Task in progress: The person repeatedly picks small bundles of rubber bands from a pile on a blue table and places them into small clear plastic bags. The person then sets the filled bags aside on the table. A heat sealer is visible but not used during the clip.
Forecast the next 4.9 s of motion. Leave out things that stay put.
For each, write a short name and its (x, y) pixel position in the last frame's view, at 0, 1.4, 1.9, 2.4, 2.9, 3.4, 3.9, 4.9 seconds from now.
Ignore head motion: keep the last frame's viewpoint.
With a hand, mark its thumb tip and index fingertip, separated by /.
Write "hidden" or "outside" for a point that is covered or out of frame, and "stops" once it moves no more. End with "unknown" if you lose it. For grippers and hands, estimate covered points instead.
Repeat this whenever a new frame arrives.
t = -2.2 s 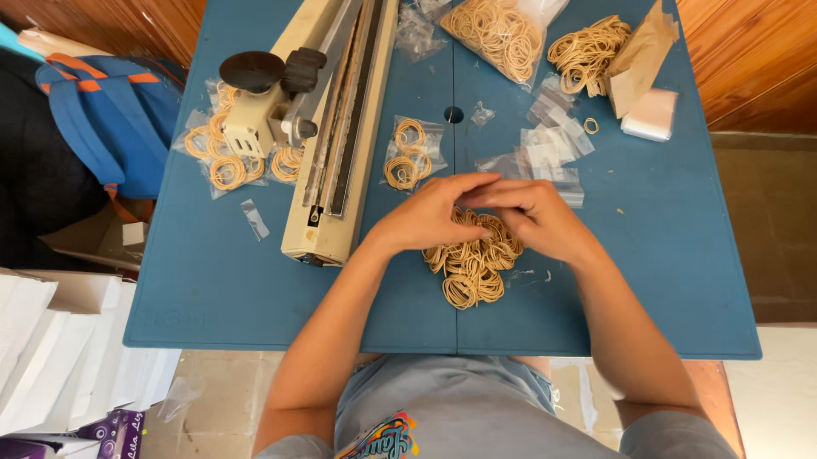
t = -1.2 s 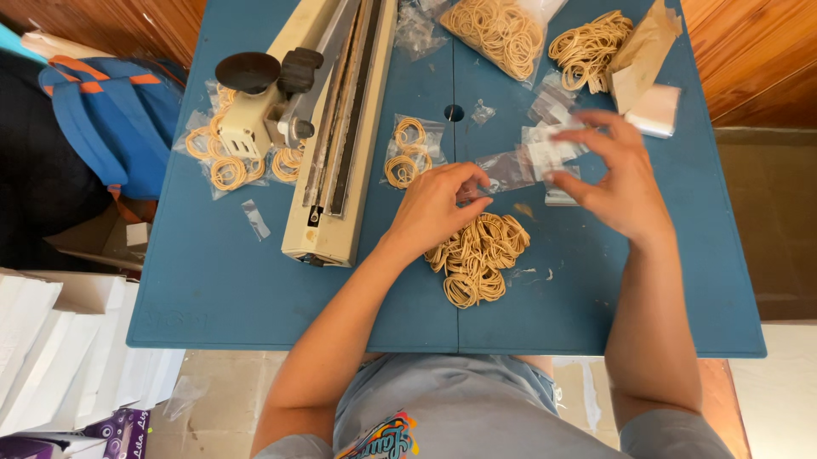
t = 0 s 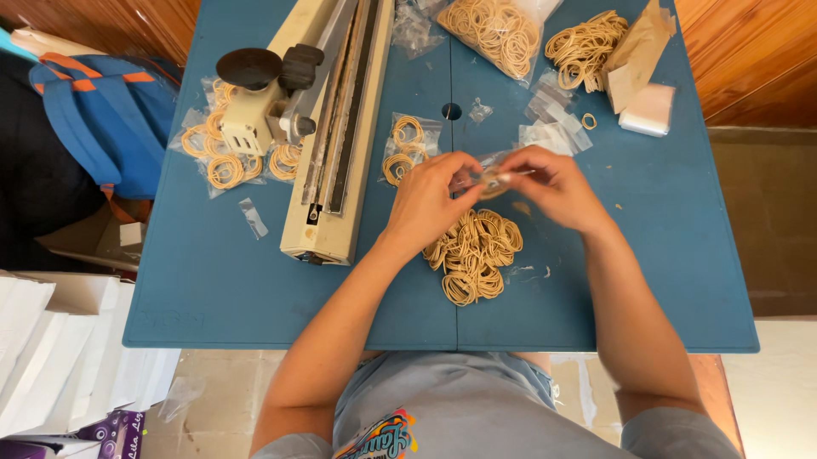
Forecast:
small bundle of tan rubber bands: (493, 184) (493, 181) (509, 166) (514, 188) (521, 183) (510, 192) (509, 191) (514, 198)
left hand: (482, 187)/(481, 171) (484, 173)/(478, 165) (487, 176)/(483, 168) (493, 200)/(496, 179) (487, 199)/(491, 178) (484, 191)/(486, 175) (482, 192)/(486, 177) (479, 198)/(485, 179)
right hand: (499, 179)/(497, 171) (497, 174)/(498, 155) (513, 163)/(513, 150) (505, 187)/(508, 170) (513, 179)/(512, 168) (500, 191)/(499, 180) (503, 189)/(498, 180) (505, 200)/(504, 185)

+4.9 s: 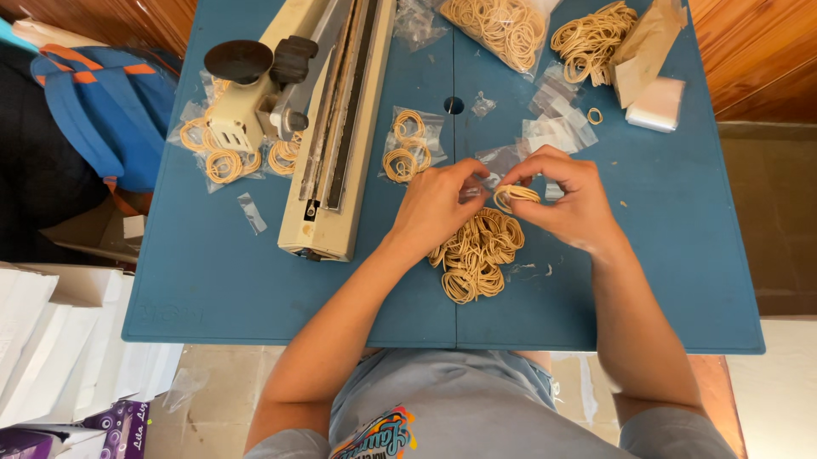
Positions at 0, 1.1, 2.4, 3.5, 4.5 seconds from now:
left hand: (480, 196)/(486, 176) (488, 210)/(488, 187) (490, 205)/(491, 187) (479, 202)/(485, 190) (493, 215)/(492, 199)
right hand: (507, 197)/(505, 182) (491, 207)/(485, 189) (507, 199)/(492, 183) (492, 207)/(484, 190) (492, 204)/(491, 193)

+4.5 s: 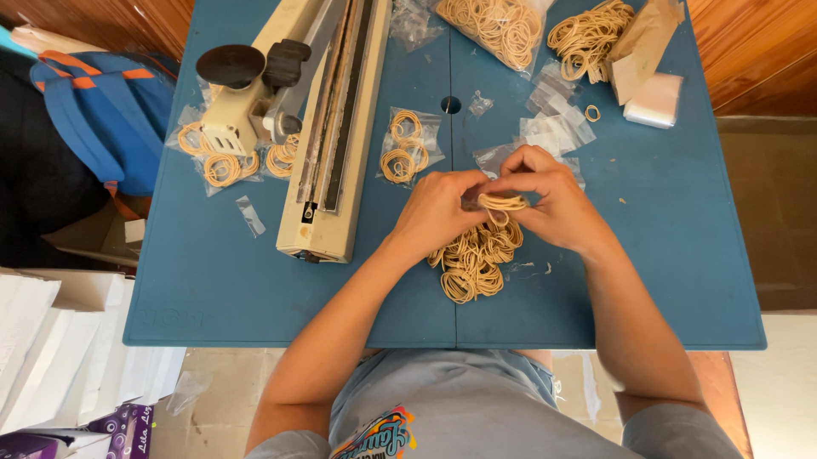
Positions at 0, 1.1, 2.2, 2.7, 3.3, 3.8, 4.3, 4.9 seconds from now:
small clear plastic bag: (472, 198) (472, 193) (482, 193) (487, 180) (469, 190) (474, 185) (469, 190) (473, 177)
small bundle of tan rubber bands: (502, 204) (476, 195) (482, 193) (486, 180) (465, 188) (473, 188) (465, 191) (471, 185)
left hand: (490, 214)/(489, 198) (497, 200)/(497, 184) (504, 219)/(509, 172) (500, 195)/(499, 170) (493, 194)/(495, 171) (490, 176)/(491, 159) (488, 173)/(491, 164) (485, 162)/(482, 148)
right hand: (489, 203)/(487, 192) (489, 201)/(493, 188) (496, 190)/(495, 180) (502, 174)/(505, 163) (493, 201)/(484, 189) (494, 183)/(488, 165) (484, 197)/(484, 134) (480, 180)/(511, 127)

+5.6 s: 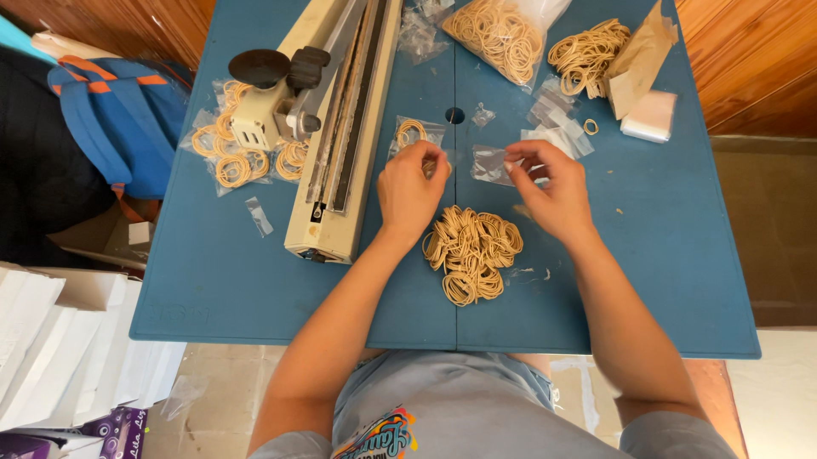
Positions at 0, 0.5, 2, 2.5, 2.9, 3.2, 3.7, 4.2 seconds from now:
small clear plastic bag: (431, 167) hidden (384, 176) stops
small bundle of tan rubber bands: (430, 167) hidden (384, 176) stops
small clear plastic bag: (492, 164) (492, 164) (486, 159) (487, 172) (491, 170) (489, 170) (494, 169) (634, 104)
left hand: (443, 157)/(441, 162) (416, 149)/(420, 125) (459, 188)/(472, 170) (469, 172)/(473, 172) (478, 178)/(481, 174) (474, 180)/(475, 177) (477, 181)/(479, 176) (465, 167)/(468, 166)
right hand: (509, 165)/(508, 148) (507, 185)/(514, 155) (495, 180)/(489, 169) (501, 170)/(504, 150) (503, 168)/(514, 147) (501, 166)/(514, 158) (505, 161)/(513, 153) (657, 106)/(653, 121)

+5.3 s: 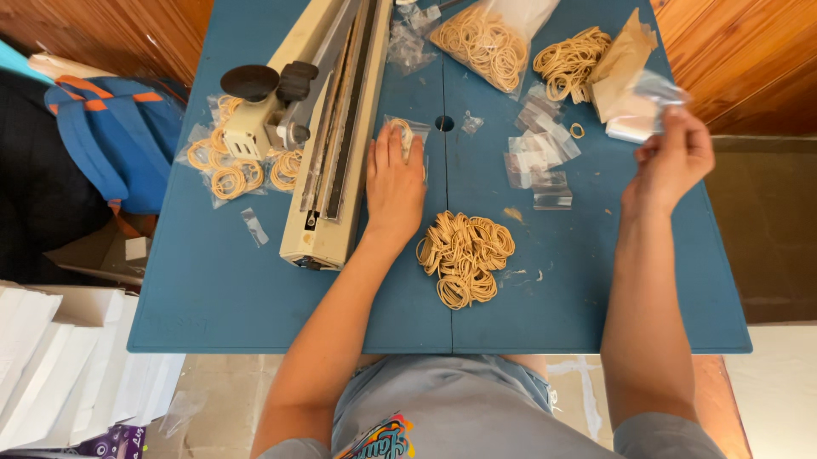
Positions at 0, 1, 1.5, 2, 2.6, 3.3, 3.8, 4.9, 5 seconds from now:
small clear plastic bag: (659, 96) (464, 173) (459, 188) (458, 184) (456, 178) (459, 177) (459, 177) (468, 188) (468, 187)
small bundle of tan rubber bands: hidden hidden hidden hidden (494, 238) (483, 206) (483, 218) (492, 214) (494, 213)
loose pile of tan rubber bands: (465, 258) (465, 258) (465, 258) (465, 258) (465, 258) (465, 258) (465, 258) (465, 241) (466, 241)
left hand: (420, 183)/(416, 138) (453, 180)/(451, 158) (461, 200)/(473, 164) (465, 213)/(475, 183) (457, 180)/(457, 167) (460, 182)/(460, 170) (459, 180)/(459, 167) (478, 201)/(480, 193) (478, 202)/(481, 193)
right hand: (669, 114)/(667, 118) (481, 179)/(478, 176) (471, 195)/(455, 190) (463, 210)/(451, 210) (499, 255)/(491, 231) (492, 199)/(490, 189) (481, 211)/(470, 210) (497, 213)/(495, 204) (501, 221)/(499, 212)

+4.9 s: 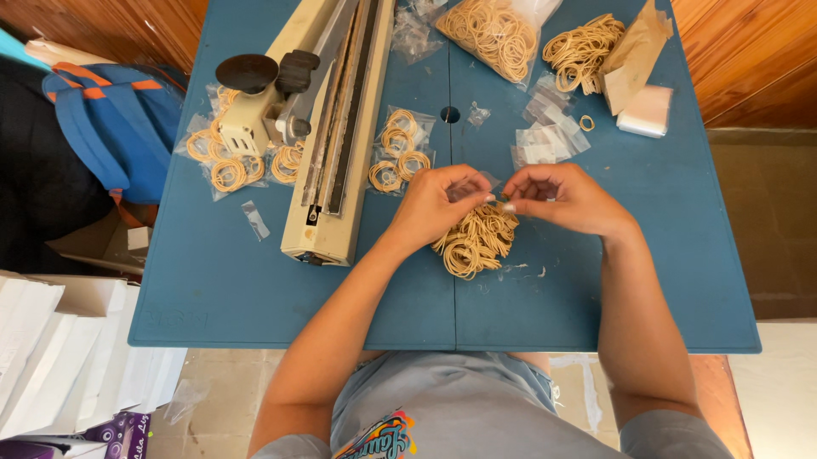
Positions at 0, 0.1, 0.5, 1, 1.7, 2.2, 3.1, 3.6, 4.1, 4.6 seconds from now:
small clear plastic bag: (477, 184) (478, 183) (477, 182) (472, 185) (471, 179) (466, 175) (465, 171) (469, 184) stops
small bundle of tan rubber bands: (502, 210) (503, 210) (502, 203) (503, 178) (515, 179) (494, 191) (505, 178) (504, 183) (507, 173) (490, 174)
left hand: (487, 198)/(490, 189) (488, 198)/(491, 189) (487, 196)/(490, 189) (493, 201)/(495, 189) (486, 191)/(482, 179) (489, 188)/(489, 170) (486, 183)/(485, 167) (485, 194)/(490, 183) (480, 192)/(482, 179) (464, 179)/(461, 171)
right hand: (506, 210)/(505, 201) (511, 218)/(508, 209) (514, 205)/(511, 200) (508, 170)/(508, 162) (520, 160)/(521, 151) (508, 184)/(508, 181) (505, 176)/(511, 157) (510, 181)/(517, 164) (517, 173)/(524, 162) (499, 178)/(489, 175)

